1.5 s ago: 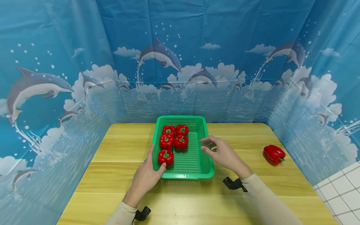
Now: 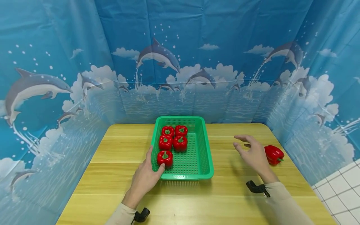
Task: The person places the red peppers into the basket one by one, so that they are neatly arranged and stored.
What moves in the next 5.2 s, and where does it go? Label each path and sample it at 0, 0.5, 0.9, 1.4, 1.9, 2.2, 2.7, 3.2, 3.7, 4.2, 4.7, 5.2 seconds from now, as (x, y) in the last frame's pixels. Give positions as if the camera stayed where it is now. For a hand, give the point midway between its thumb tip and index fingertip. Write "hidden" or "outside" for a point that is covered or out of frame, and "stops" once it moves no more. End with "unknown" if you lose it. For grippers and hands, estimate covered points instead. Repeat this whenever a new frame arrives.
red bell pepper: (273, 154) (273, 154) (273, 154) (273, 154) (272, 152) (272, 153) (272, 153) (272, 153) (270, 152) (267, 151) (261, 150) (251, 148)
right hand: (240, 140) (253, 143) (265, 144) (272, 147) (276, 149) (277, 151) (277, 151) (277, 151) (275, 151) (272, 150) (266, 149) (257, 148)

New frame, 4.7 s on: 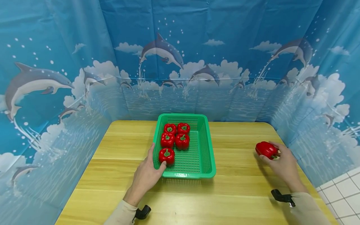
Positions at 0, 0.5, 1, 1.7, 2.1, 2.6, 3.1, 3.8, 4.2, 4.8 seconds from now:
red bell pepper: (266, 151) (256, 149) (248, 148) (238, 147) (230, 146) (221, 144) (210, 141) (198, 142) (189, 147) (183, 152)
right hand: (270, 150) (261, 148) (253, 148) (244, 147) (235, 146) (228, 143) (216, 141) (199, 142) (191, 146) (187, 151)

